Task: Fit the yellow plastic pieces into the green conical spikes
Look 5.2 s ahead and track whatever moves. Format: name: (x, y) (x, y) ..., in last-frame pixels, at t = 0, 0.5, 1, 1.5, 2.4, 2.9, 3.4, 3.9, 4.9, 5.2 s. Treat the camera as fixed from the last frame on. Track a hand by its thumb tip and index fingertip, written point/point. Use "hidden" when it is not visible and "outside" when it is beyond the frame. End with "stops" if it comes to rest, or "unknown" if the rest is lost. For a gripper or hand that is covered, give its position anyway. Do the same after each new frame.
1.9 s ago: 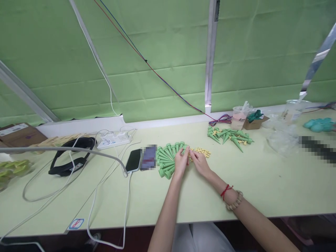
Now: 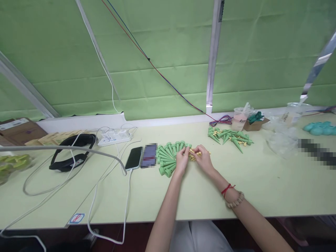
green conical spike: (186, 150) (185, 150) (185, 150) (185, 149) (185, 150) (185, 150) (182, 149) (180, 149) stops
small yellow plastic piece: (191, 150) (190, 150) (190, 150) (190, 150) (190, 150) (190, 150) (187, 169) (186, 172) (186, 161) (192, 153)
right hand: (190, 151)/(194, 153) (191, 150)/(191, 149) (191, 151)/(190, 147) (190, 152)/(189, 150) (191, 152)/(190, 148) (191, 152)/(191, 146) (192, 151)/(191, 147) (185, 178)/(184, 174) (188, 164)/(186, 165) (194, 153)/(192, 153)

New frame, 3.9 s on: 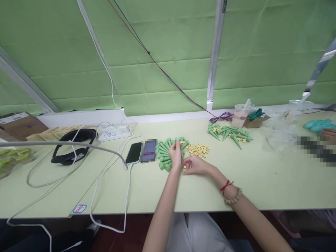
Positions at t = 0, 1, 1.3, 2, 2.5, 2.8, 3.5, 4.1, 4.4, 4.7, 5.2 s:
green conical spike: (179, 145) (178, 145) (178, 145) (181, 145) (183, 146) (183, 145) (188, 147) (186, 148) (188, 150) (184, 146) (184, 146)
small yellow plastic piece: (185, 167) (185, 157) (192, 149) hidden hidden hidden hidden hidden hidden hidden hidden
small yellow plastic piece: hidden hidden hidden (198, 145) (189, 147) (189, 147) (190, 149) (192, 149) (192, 149) (189, 148) (189, 146)
left hand: (179, 139)/(182, 145) (181, 140)/(178, 140) (180, 139)/(178, 141) (183, 139)/(185, 142) (189, 140)/(189, 141) (189, 140)/(190, 139) (193, 142)/(196, 142) (194, 145)/(195, 144) (196, 150)/(193, 144) (189, 143)/(188, 139) (189, 141)/(189, 139)
right hand: (184, 173)/(183, 169) (187, 159)/(186, 160) (193, 149)/(191, 149) (198, 144)/(196, 146) (189, 147)/(188, 149) (189, 145)/(187, 151) (189, 150)/(189, 154) (188, 154)/(188, 156) (191, 157)/(191, 158) (188, 150)/(189, 150) (190, 148)/(191, 147)

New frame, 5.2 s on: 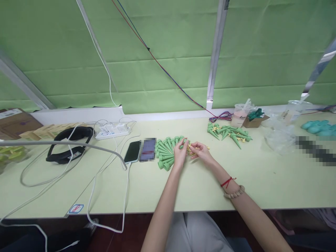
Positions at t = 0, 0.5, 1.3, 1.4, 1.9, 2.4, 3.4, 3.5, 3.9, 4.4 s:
right hand: (189, 147)/(191, 146) (188, 148)/(188, 149) (189, 150)/(191, 154) (189, 150)/(192, 155) (187, 146)/(187, 151) (190, 143)/(188, 148) (189, 150)/(191, 151) (188, 149)/(190, 149) (188, 146)/(188, 149) (191, 150)/(192, 151)

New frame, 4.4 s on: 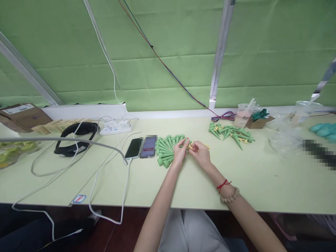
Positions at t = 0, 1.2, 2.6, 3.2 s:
right hand: (190, 149)/(192, 150) (187, 147)/(190, 149) (188, 147)/(191, 148) (189, 142)/(187, 149)

